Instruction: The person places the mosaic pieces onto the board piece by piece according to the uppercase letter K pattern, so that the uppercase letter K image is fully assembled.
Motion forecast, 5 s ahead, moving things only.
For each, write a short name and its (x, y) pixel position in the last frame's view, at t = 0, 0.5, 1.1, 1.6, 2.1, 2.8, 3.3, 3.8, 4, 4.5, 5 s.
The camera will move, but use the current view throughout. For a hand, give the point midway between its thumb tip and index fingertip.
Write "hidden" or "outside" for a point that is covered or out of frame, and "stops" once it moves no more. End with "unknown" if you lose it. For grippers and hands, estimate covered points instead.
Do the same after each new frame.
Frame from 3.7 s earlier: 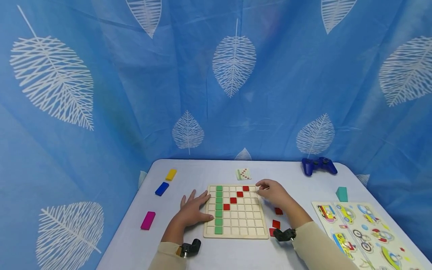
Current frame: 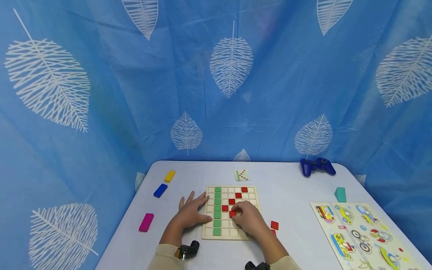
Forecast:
red square mosaic tile: (274, 225) (274, 225) (274, 225) (275, 224) (275, 223) (277, 222) (266, 217) (247, 217) (242, 219) (241, 223) (241, 223)
right hand: (233, 216) (233, 216) (235, 215) (263, 218) (274, 224) (278, 225) (267, 222) (248, 221) (245, 223) stops

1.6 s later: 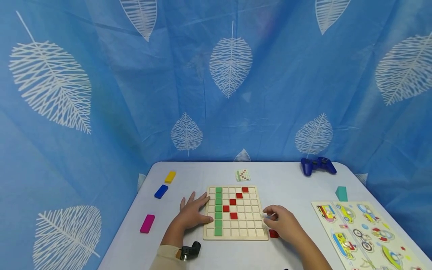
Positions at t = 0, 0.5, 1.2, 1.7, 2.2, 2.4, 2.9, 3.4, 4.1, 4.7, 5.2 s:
red square mosaic tile: (276, 224) (276, 223) (278, 222) (267, 218) (249, 218) (243, 219) (242, 223) stops
right hand: (265, 218) (275, 224) (280, 225) (268, 222) (250, 222) (246, 223) (245, 227) (244, 226) (243, 226) (263, 220) (273, 235)

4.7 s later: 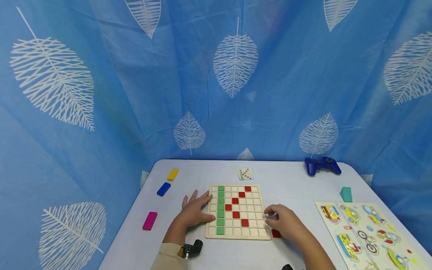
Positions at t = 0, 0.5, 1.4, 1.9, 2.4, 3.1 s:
red square mosaic tile: (276, 234) (276, 234) (275, 227) (256, 229) (254, 231) hidden
right hand: (266, 219) (276, 235) (275, 232) (258, 234) (256, 236) unknown

